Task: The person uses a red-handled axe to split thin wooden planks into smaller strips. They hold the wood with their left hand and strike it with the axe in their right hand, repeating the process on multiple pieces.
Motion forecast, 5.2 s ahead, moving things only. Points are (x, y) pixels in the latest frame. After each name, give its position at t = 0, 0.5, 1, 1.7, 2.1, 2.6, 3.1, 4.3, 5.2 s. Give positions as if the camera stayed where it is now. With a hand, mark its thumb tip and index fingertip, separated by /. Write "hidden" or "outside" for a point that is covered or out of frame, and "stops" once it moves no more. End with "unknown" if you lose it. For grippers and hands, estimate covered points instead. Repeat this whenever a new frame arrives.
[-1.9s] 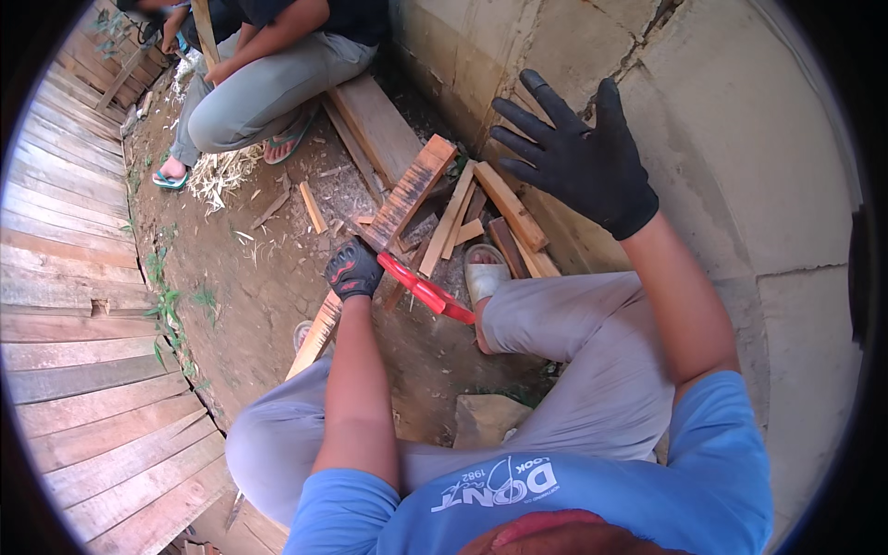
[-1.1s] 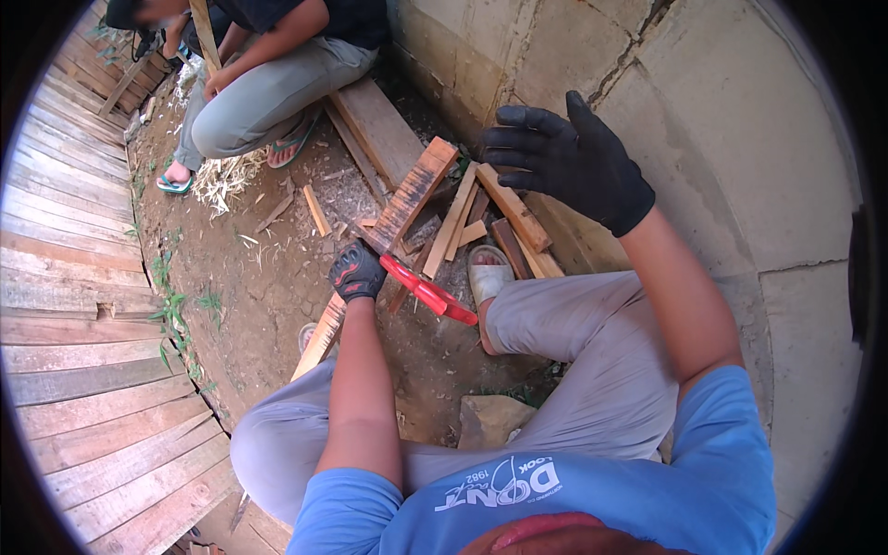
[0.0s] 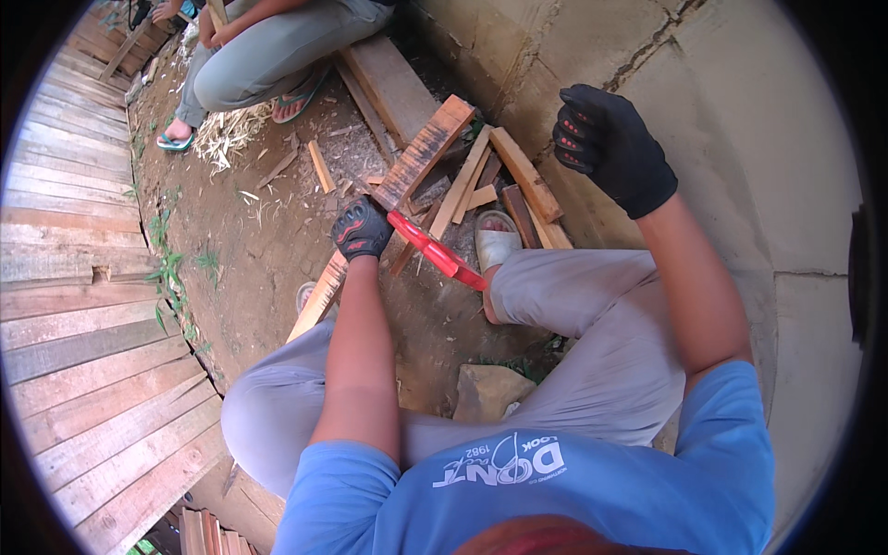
red-handled hand saw: (394, 218) (394, 218) (405, 213) (403, 203) (401, 200) (396, 204) (411, 211) (379, 193) (394, 194)
left hand: (385, 208)/(369, 207) (395, 206)/(373, 207) (399, 208)/(380, 206) stops
right hand: (572, 91)/(584, 116) (460, 298)/(459, 252) (454, 280)/(448, 263) (430, 246)/(441, 194) (429, 242)/(423, 192) (414, 241)/(405, 207) (436, 248)/(427, 214) (391, 217)/(391, 198) (415, 219)/(410, 198)

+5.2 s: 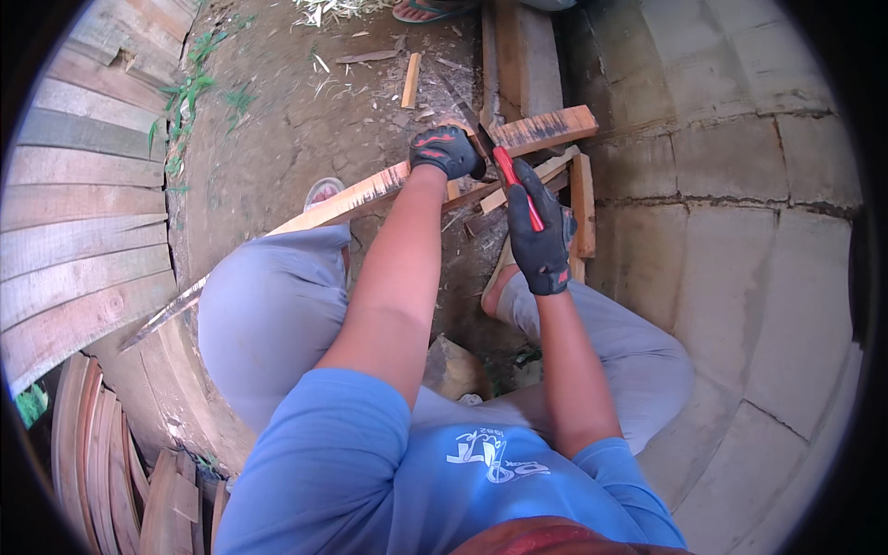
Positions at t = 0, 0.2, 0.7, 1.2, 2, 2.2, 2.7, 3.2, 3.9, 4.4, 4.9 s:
red-handled hand saw: (498, 153) (499, 145) (490, 131) (565, 236) (557, 194) (528, 180) (500, 140) (484, 134) (480, 121) (501, 136) (568, 216)
right hand: (516, 188)/(518, 168) (518, 180)/(520, 161) (512, 165)/(512, 145) (590, 289)/(593, 258) (591, 245)/(592, 219) (556, 225)/(556, 199) (524, 168)/(525, 152) (496, 169)/(499, 149) (500, 123)/(504, 118) (524, 172)/(522, 151) (604, 273)/(603, 245)

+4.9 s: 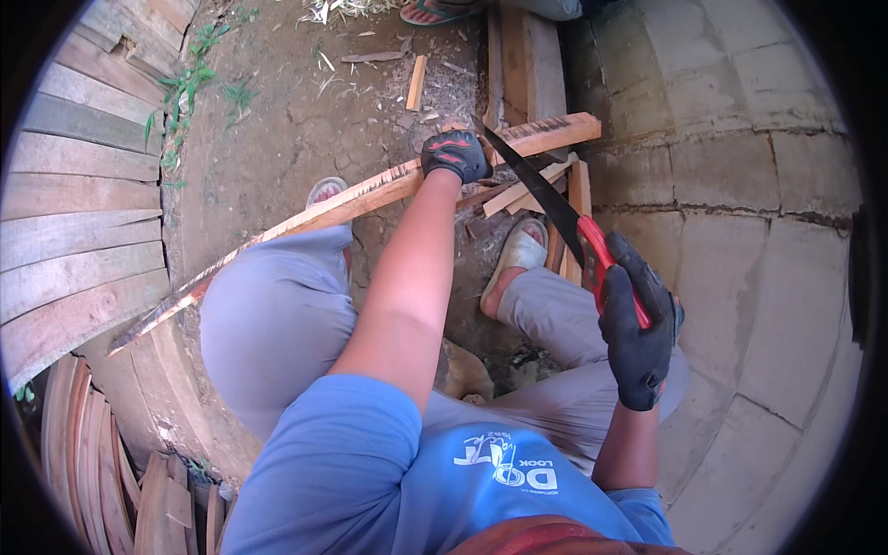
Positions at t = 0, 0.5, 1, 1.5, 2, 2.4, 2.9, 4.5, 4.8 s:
red-handled hand saw: (583, 222) (565, 169) (538, 152) (504, 136) (520, 141) (508, 146) (554, 201) (481, 116) (486, 125)
long wooden plank with dark marks: (407, 178) (403, 177) (411, 184) (414, 184) (409, 181) (400, 195) (400, 193) (401, 184) (397, 186)
left hand: (486, 163)/(468, 147) (483, 158)/(467, 143) (472, 156)/(468, 146) (481, 163)/(473, 156) (482, 164)/(471, 150) (490, 189)/(477, 182) (487, 181)/(467, 162) (486, 167)/(465, 155) (481, 163)/(462, 153)
right hand: (616, 275)/(614, 249) (604, 203)/(599, 179) (574, 161)/(569, 150) (518, 138)/(519, 136) (547, 168)/(542, 151) (528, 176)/(535, 163) (578, 247)/(584, 222) (492, 137)/(496, 119) (499, 160)/(503, 138)

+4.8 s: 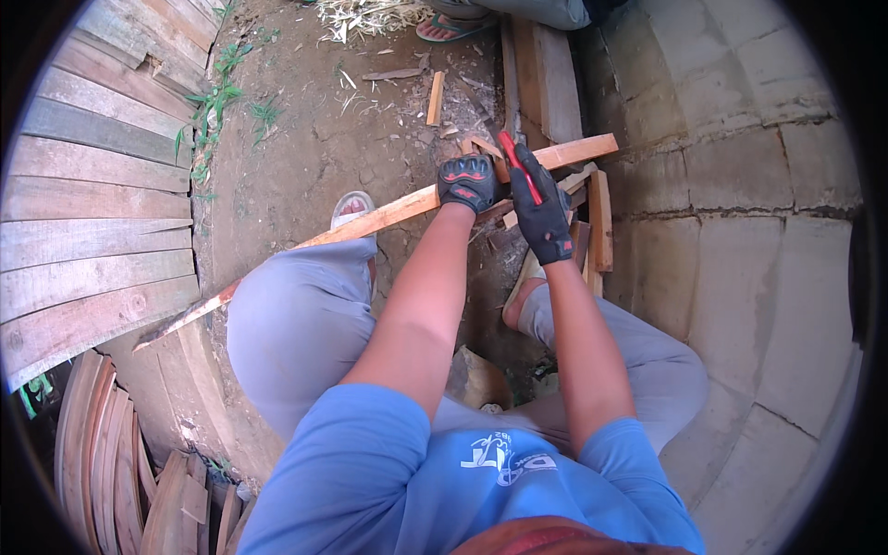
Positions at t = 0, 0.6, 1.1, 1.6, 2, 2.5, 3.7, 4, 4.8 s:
red-handled hand saw: (505, 139) (579, 235) (565, 199) (499, 147) (512, 144) (495, 124) (574, 216) (600, 258) (510, 141)
right hand: (518, 173)/(522, 151) (599, 283)/(601, 256) (593, 237)/(595, 214) (494, 179)/(496, 160) (522, 172)/(519, 151) (503, 138)/(500, 124) (594, 262)/(602, 233) (628, 322)/(644, 282) (526, 161)/(530, 148)

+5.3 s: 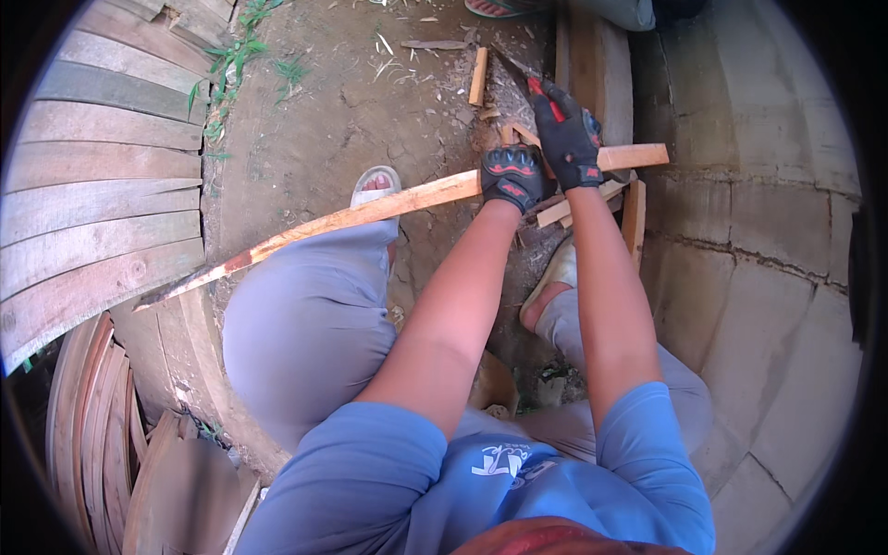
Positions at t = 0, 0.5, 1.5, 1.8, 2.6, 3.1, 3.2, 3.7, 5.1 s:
red-handled hand saw: (534, 85) (631, 236) (665, 341) (654, 330) (655, 293) (600, 185) (592, 173) (558, 133) (644, 282)
long wooden plank with dark marks: (463, 185) (460, 177) (461, 176) (464, 176) (458, 176) (455, 176) (456, 177) (455, 177) (465, 204)
left hand: (543, 169)/(527, 160) (545, 174)/(528, 156) (543, 170)/(528, 157) (544, 171)/(527, 159) (547, 173)/(525, 155) (548, 171)/(524, 152) (550, 168)/(524, 150) (536, 161)/(520, 152) (537, 199)/(527, 168)
right hand: (538, 98)/(545, 88) (649, 292)/(655, 263) (670, 411)/(683, 380) (662, 392)/(673, 362) (671, 353)/(676, 323) (617, 218)/(616, 196) (608, 203)/(608, 183) (566, 152)/(563, 142) (646, 336)/(658, 305)

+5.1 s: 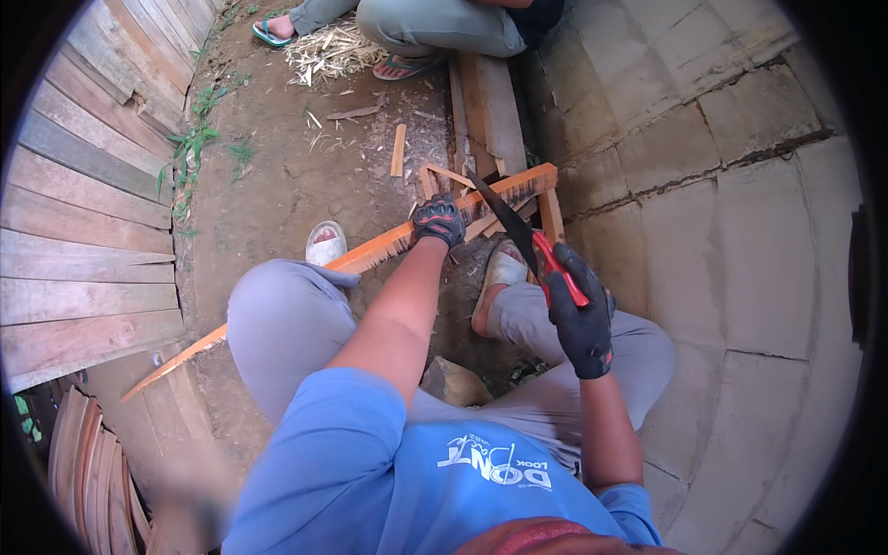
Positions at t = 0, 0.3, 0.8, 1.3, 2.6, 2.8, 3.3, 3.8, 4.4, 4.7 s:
red-handled hand saw: (537, 237) (544, 255) (542, 267) (549, 276) (446, 159) (446, 142) (515, 213) (538, 276) (485, 199) (458, 168)
long wooden plank with dark marks: (398, 240) (381, 230) (383, 224) stops
left hand: (456, 221)/(443, 199) (456, 213)/(438, 193) (460, 209)/(437, 185) (460, 207)/(438, 186) (456, 198)/(440, 190) (456, 198)/(440, 185) (460, 208)/(439, 188) (459, 205)/(440, 189) stops
right hand: (555, 277)/(560, 253) (564, 305)/(568, 278) (561, 319)/(565, 289) (572, 331)/(574, 300) (456, 172)/(460, 162) (448, 155)/(451, 146) (534, 246)/(534, 229) (557, 321)/(560, 295) (503, 231)/(504, 213) (469, 188)/(473, 175)

